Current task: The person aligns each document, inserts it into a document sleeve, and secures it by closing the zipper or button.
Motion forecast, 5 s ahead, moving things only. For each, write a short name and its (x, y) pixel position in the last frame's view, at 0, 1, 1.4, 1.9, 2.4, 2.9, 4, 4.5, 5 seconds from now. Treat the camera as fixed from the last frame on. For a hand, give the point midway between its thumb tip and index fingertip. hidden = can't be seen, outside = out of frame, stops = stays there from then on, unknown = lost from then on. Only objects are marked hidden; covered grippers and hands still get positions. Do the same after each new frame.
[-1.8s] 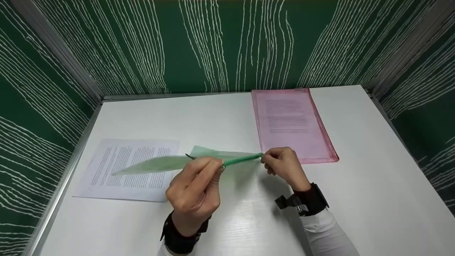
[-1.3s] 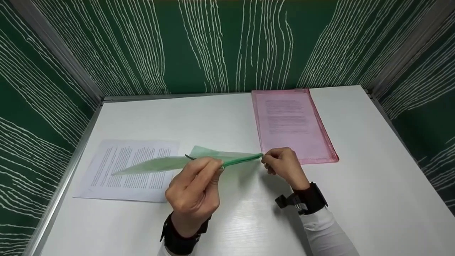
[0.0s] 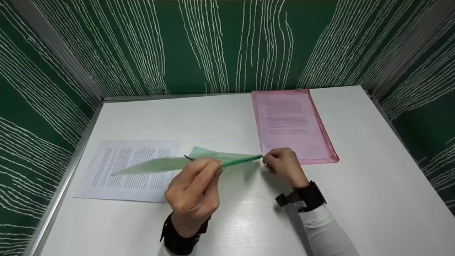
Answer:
green mesh zipper document sleeve: (185, 161) (179, 166) (177, 167) (179, 166) (182, 163) (188, 162) (196, 156) (220, 145) (232, 138)
left hand: (232, 163) (226, 165) (225, 166) (227, 163) (233, 162) (240, 162) (252, 155) (202, 128) (194, 126)
right hand: (274, 160) (276, 160) (276, 160) (276, 164) (273, 162) (259, 163) (257, 174) (273, 159) (289, 149)

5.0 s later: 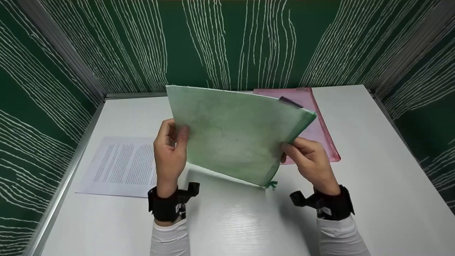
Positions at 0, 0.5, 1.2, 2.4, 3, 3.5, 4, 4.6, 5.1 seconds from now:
green mesh zipper document sleeve: (233, 135) (239, 140) (233, 139) (230, 146) (214, 131) (207, 126) (213, 130) (217, 134) (217, 135)
left hand: (196, 123) (203, 127) (197, 121) (210, 139) (195, 124) (191, 120) (192, 119) (192, 125) (182, 127)
right hand: (290, 147) (294, 142) (285, 159) (275, 155) (271, 153) (267, 141) (266, 142) (266, 149) (268, 151)

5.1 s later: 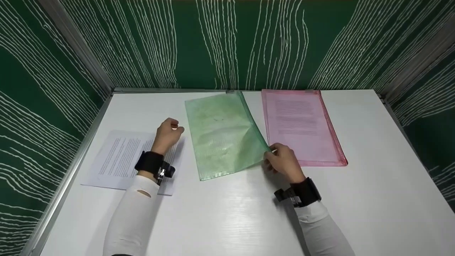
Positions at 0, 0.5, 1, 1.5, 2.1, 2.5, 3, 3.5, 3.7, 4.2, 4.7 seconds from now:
white printed document: (134, 159) (134, 159) (134, 159) (135, 159) (139, 160) (137, 168) (146, 174) (172, 172) (181, 169) (205, 157) (238, 127)
left hand: (190, 124) (189, 154) (178, 176) (180, 177) (181, 180) (176, 173) (184, 173) (209, 181) (218, 184) (237, 183) (223, 155)
right hand: (275, 152) (280, 152) (266, 153) (244, 164) (226, 175) (220, 174) (220, 169) (232, 156) (240, 157) (261, 148) (287, 133)

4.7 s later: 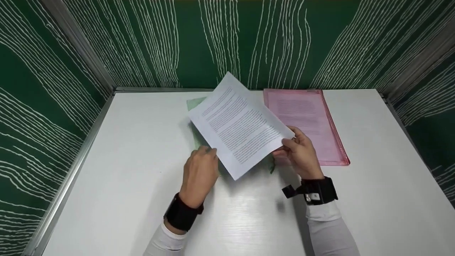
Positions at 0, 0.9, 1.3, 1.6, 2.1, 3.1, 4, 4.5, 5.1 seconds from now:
green mesh zipper document sleeve: (198, 128) (198, 128) (198, 128) (198, 128) (198, 128) (214, 137) (209, 137) (209, 132) (208, 123)
white printed document: (240, 126) (241, 112) (257, 132) (271, 132) (290, 133) (289, 140) (287, 145) (285, 147) (283, 145)
left hand: (225, 154) (219, 129) (226, 135) (235, 137) (255, 150) (235, 166) (235, 169) (228, 161) (220, 156)
right hand: (289, 132) (288, 143) (296, 135) (310, 133) (329, 132) (326, 135) (325, 137) (322, 139) (318, 138)

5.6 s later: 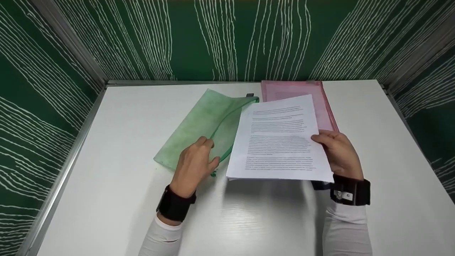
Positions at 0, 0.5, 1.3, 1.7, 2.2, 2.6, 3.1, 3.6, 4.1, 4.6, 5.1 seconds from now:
green mesh zipper document sleeve: (205, 129) (211, 132) (214, 133) (216, 135) (216, 135) (212, 139) (211, 139) (210, 135) (215, 135) (220, 137) (224, 138)
white printed document: (278, 139) (274, 139) (269, 137) (270, 137) (266, 138) (261, 139) (260, 140) (258, 139) (258, 139) stops
left hand: (224, 153) (228, 165) (230, 168) (230, 172) (238, 177) (236, 167) (235, 154) (236, 155) (239, 153) (241, 154) (244, 154)
right hand: (314, 132) (311, 133) (306, 134) (309, 131) (304, 130) (299, 131) (295, 134) (295, 136) (293, 137) (289, 138) (287, 137)

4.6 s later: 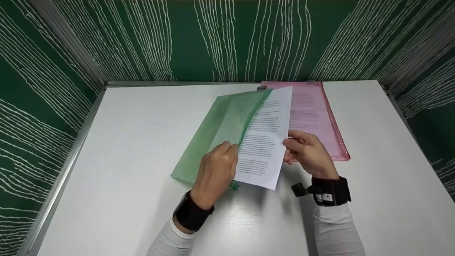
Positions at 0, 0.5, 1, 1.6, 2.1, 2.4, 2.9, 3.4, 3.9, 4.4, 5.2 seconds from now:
green mesh zipper document sleeve: (220, 135) (222, 135) (225, 135) (229, 136) (233, 137) (235, 138) (236, 140) (236, 141) (236, 140) (247, 137) (242, 132)
white printed document: (256, 138) (256, 137) (256, 138) (258, 139) (259, 142) (259, 145) (258, 147) (257, 149) hidden hidden hidden
left hand: (241, 155) (244, 155) (247, 155) (252, 156) (255, 154) (256, 153) (257, 152) (257, 151) (259, 154) (260, 178) (250, 160)
right hand: (290, 138) (287, 137) (285, 137) (280, 138) (278, 137) (277, 138) (274, 140) (273, 143) (271, 143) (277, 137) (273, 142)

